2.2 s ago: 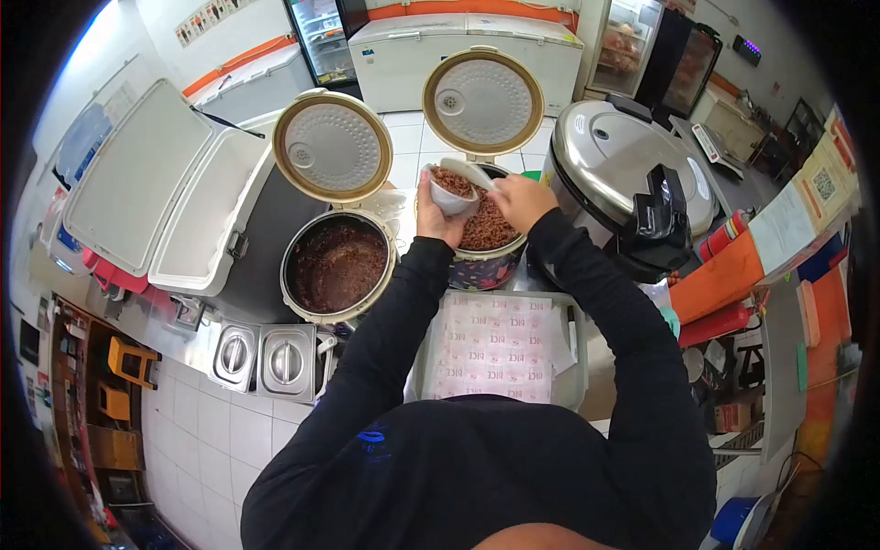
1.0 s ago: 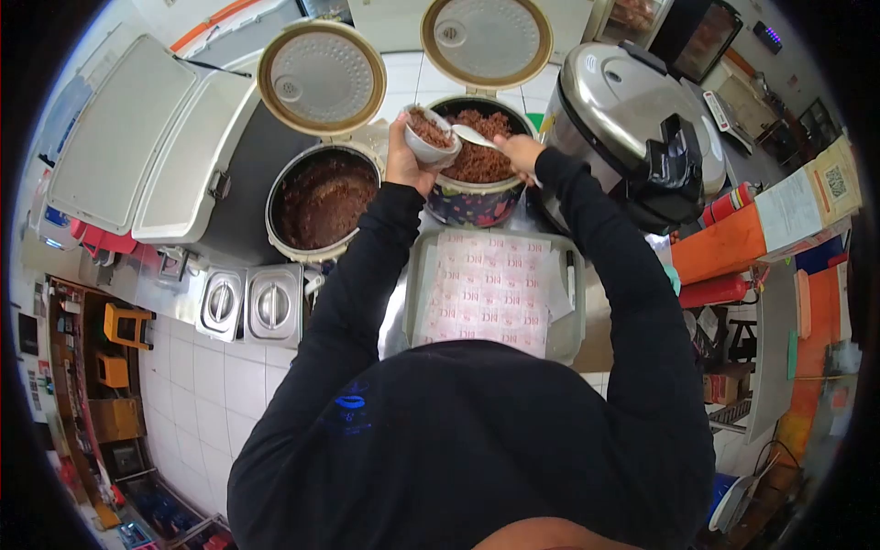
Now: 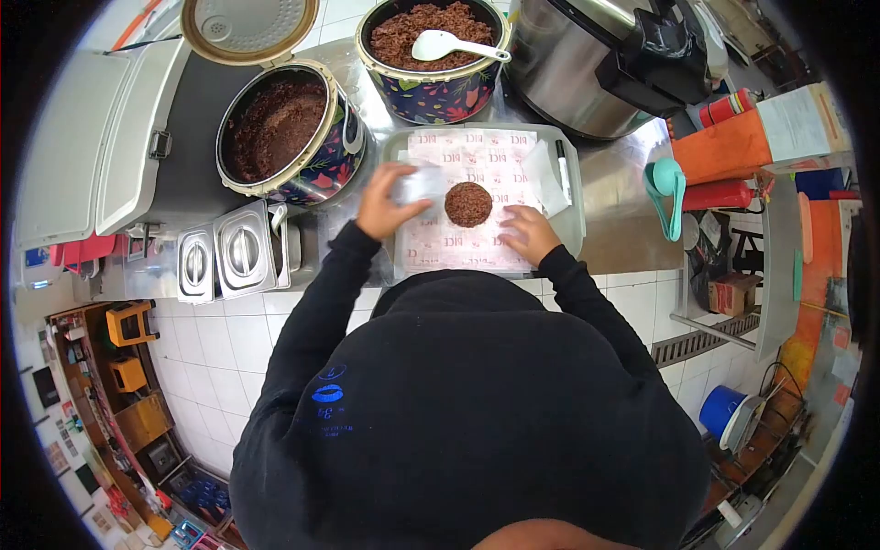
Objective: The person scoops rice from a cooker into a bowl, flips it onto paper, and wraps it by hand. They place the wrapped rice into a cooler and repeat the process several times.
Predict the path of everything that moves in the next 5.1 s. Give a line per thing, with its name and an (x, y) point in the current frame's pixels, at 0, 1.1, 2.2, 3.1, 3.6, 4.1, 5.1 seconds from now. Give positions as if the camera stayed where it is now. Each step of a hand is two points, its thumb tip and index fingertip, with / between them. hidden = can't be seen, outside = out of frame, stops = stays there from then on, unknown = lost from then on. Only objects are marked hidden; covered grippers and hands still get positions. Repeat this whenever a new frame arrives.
small white bowl: (418, 186) (350, 225) stops
pink-printed rice wrapping paper: (469, 201) (468, 200) (467, 188) (469, 194) (469, 210) (464, 223) (469, 224)
left hand: (426, 205)/(416, 173) (436, 240)/(436, 235) (435, 216)/(435, 199) (460, 255)/(476, 227) (457, 243)/(476, 224) (433, 240)/(440, 234) (444, 224)/(439, 222)
right hand: (504, 240)/(506, 226) (498, 232)/(501, 227) (493, 214)/(496, 185) (487, 183)/(480, 160) (499, 222)/(497, 218) (492, 241)/(490, 236) (495, 222)/(497, 225)

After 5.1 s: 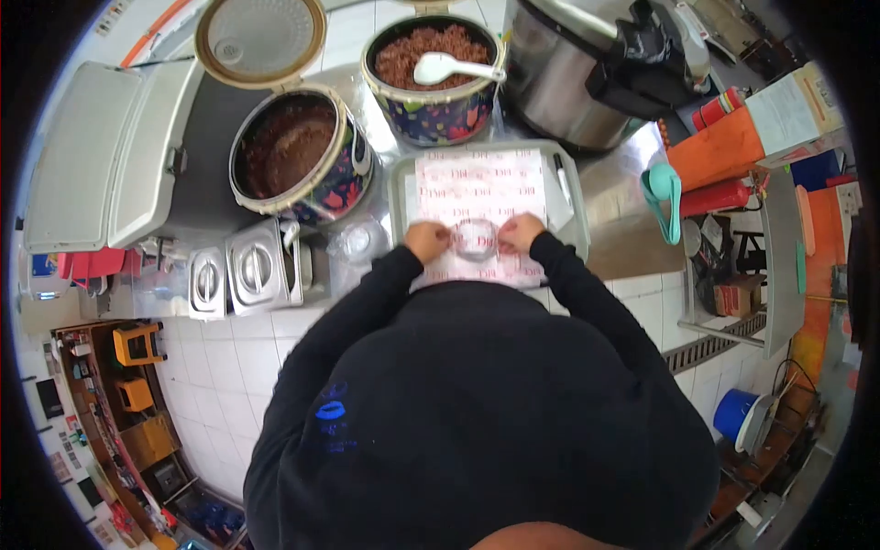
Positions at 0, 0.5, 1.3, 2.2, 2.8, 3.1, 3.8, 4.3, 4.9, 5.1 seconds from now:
small white bowl: (357, 242) (357, 242) (357, 242) (357, 242) (357, 242) (357, 242) (361, 201) (378, 111) (392, 48) (405, 30)
white rice paddle: (452, 67) (452, 67) (452, 67) (452, 67) (452, 67) (452, 67) (441, 22) (416, 57) (442, 40) (428, 21)
pink-printed rice wrapping paper: (474, 239) (472, 221) (207, 265) (228, 106) (150, 136) hidden hidden hidden hidden hidden
left hand: (450, 240)/(445, 238) (458, 234)/(461, 216) (151, 277)/(107, 289) (141, 232)/(131, 218) (148, 228)/(127, 219) (224, 268)/(209, 252) (369, 207)/(358, 183) (392, 106)/(365, 97) (405, 37)/(368, 35) (407, 9)/(384, 22)
right hand: (498, 236)/(501, 239) (487, 208)/(486, 206) (161, 305)/(171, 284) (204, 113)/(220, 106) (108, 146)/(120, 133) (269, 43)/(294, 31) (453, 24)/(465, 19) (416, 57)/(424, 59) (440, 40)/(444, 45) (438, 31)/(439, 29)

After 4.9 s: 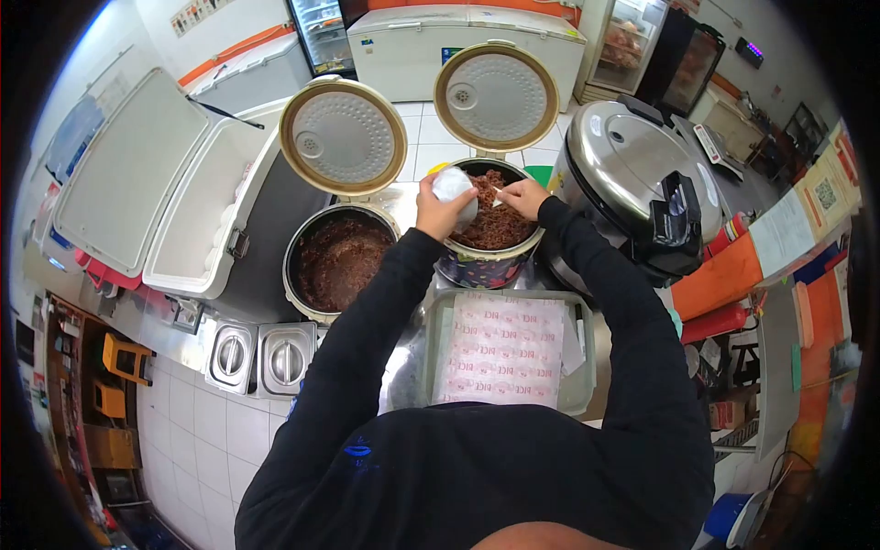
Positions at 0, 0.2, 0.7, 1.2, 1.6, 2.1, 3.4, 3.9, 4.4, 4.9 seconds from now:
small white bowl: (455, 194) (470, 182) (438, 191) (392, 210) (413, 218) (462, 195) (461, 201) (452, 281) (509, 362) (434, 357)
white rice paddle: (499, 195) (496, 182) (492, 192) (486, 221) (494, 227) (488, 181) (485, 180) (503, 224) (510, 225) (510, 225)
round portion of brown rice: hidden hidden (438, 185) (392, 207) (429, 191) (469, 176) (459, 199) (451, 279) (480, 326) (501, 361)
left hand: (471, 192)/(437, 177) (480, 167)/(454, 168) (397, 176)/(436, 169) (350, 200)/(387, 186) (391, 192)/(404, 191) (460, 174)/(447, 182) (432, 178)/(462, 175) (421, 265)/(453, 258) (513, 383)/(517, 349) (444, 374)/(435, 339)
right hand: (498, 196)/(500, 199) (502, 195)/(503, 191) (501, 193)/(512, 192) (489, 220)/(495, 218) (493, 224)/(504, 227) (498, 193)/(507, 194) (504, 191)/(504, 195) (513, 219)/(522, 210) (533, 374)/(533, 369) (526, 406)/(529, 392)

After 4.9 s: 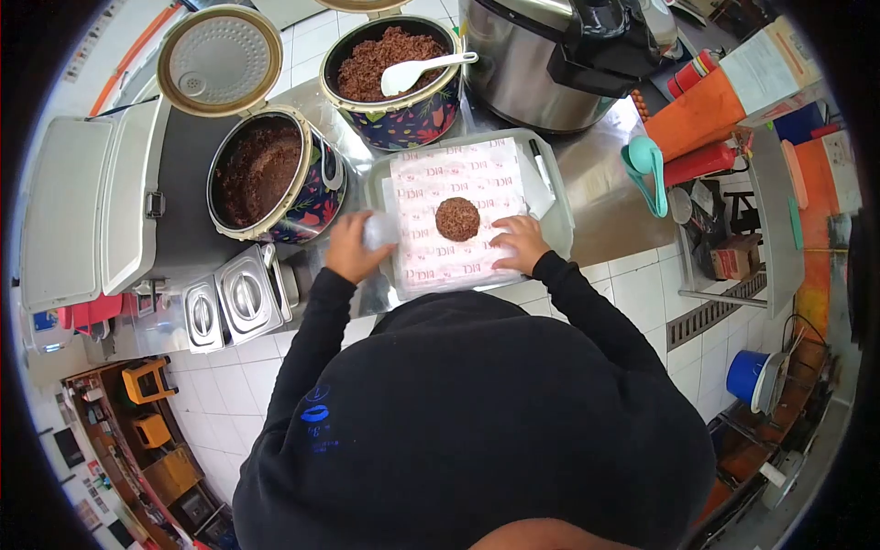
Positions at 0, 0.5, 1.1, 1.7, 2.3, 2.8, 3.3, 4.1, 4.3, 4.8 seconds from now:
small white bowl: (375, 232) (351, 256) stops
left hand: (390, 247)/(369, 212) (410, 274)/(384, 242) (429, 234)/(427, 236) (425, 211)/(415, 212) (452, 269)/(465, 239) (452, 268)/(464, 241) (429, 234)/(438, 221) (434, 225)/(426, 214) (433, 225)/(424, 212) (441, 227)/(444, 200)
right hand: (497, 262)/(496, 246) (493, 250)/(495, 245) (490, 238)/(491, 227) (481, 208)/(491, 208) (483, 188)/(474, 155) (485, 237)/(481, 235) (489, 231)/(489, 232) (477, 219)/(473, 193) (478, 223)/(483, 206) (480, 218)/(489, 216)

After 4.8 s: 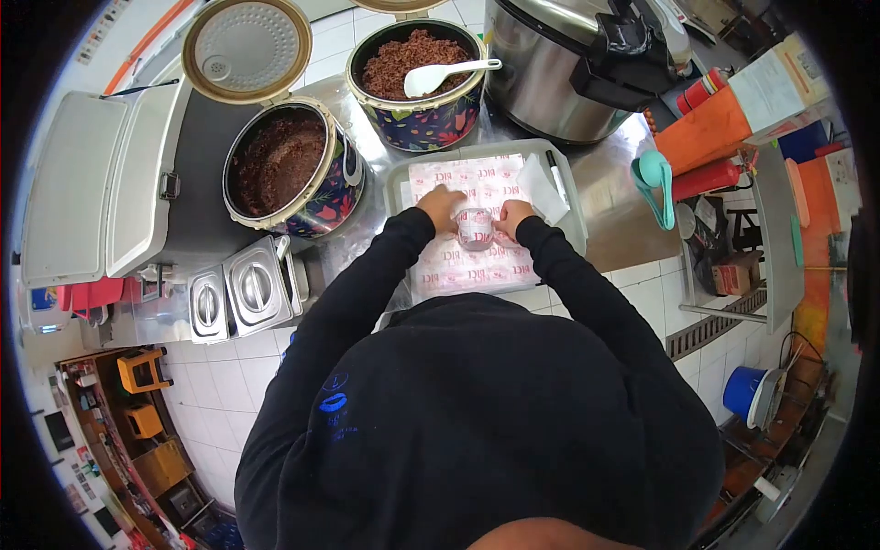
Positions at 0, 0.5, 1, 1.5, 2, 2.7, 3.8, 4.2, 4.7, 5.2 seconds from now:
small white bowl: (357, 261) (357, 261) (357, 261) (357, 261) (357, 261) (357, 261) (372, 149) (374, 112) (377, 114) (398, 68)
white rice paddle: (445, 74) (445, 74) (445, 74) (445, 74) (445, 74) (445, 74) (417, 57) (450, 48) (423, 66) (457, 54)
pink-printed rice wrapping paper: (474, 228) (403, 189) (127, 278) (197, 107) (198, 118) hidden hidden hidden hidden hidden
left hand: (457, 229)/(461, 203) (412, 208)/(396, 183) (117, 269)/(68, 291) (118, 249)/(116, 247) (119, 249)/(116, 245) (183, 287)/(177, 276) (363, 135)/(359, 124) (366, 97)/(352, 94) (366, 98)/(358, 96) (407, 55)/(384, 43)
right hand: (495, 223)/(504, 222) (389, 181)/(408, 177) (110, 281)/(131, 277) (186, 119)/(197, 97) (184, 126)/(193, 109) (287, 34)/(312, 22) (434, 58)/(445, 53) (456, 42)/(470, 41) (435, 73)/(443, 72) (459, 46)/(472, 42)

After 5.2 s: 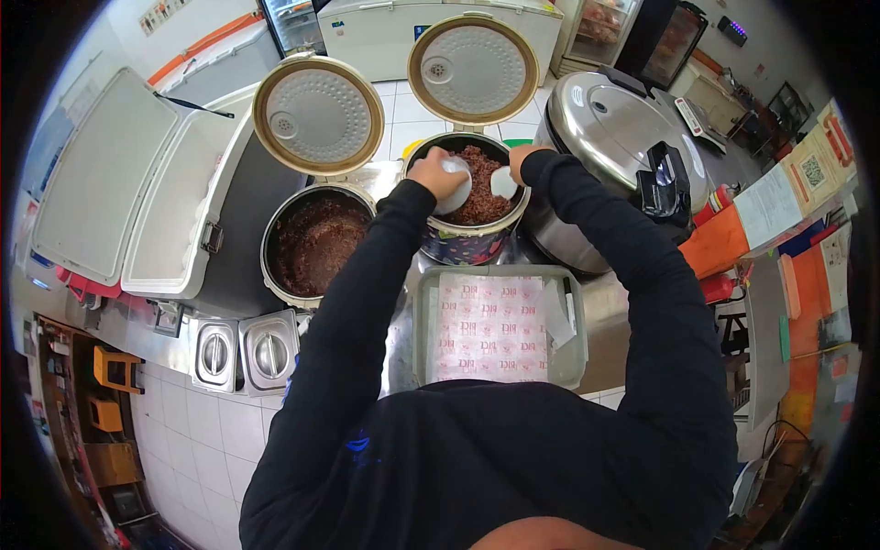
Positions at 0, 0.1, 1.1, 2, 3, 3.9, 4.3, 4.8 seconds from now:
small white bowl: (451, 184) (462, 197) (453, 163) (444, 163) (439, 171) (502, 346) (447, 337) (381, 357)
white rice paddle: (505, 180) (497, 195) (496, 149) (477, 140) (470, 170) (481, 197) stops
round portion of brown rice: hidden hidden hidden (447, 154) (440, 167) (479, 297) (491, 342) (491, 342)
left hand: (464, 177)/(443, 156) (473, 186)/(450, 173) (448, 135)/(457, 142) (424, 139)/(437, 135) (420, 148)/(440, 147) (502, 360)/(509, 333) (453, 351)/(450, 322) (461, 395)/(463, 370)
right hand: (509, 174)/(521, 171) (502, 192)/(515, 186) (514, 157)/(521, 159) (498, 144)/(495, 169) (485, 176)/(496, 198) (522, 355)/(519, 347) (520, 376)/(520, 363) (517, 371)/(518, 368)

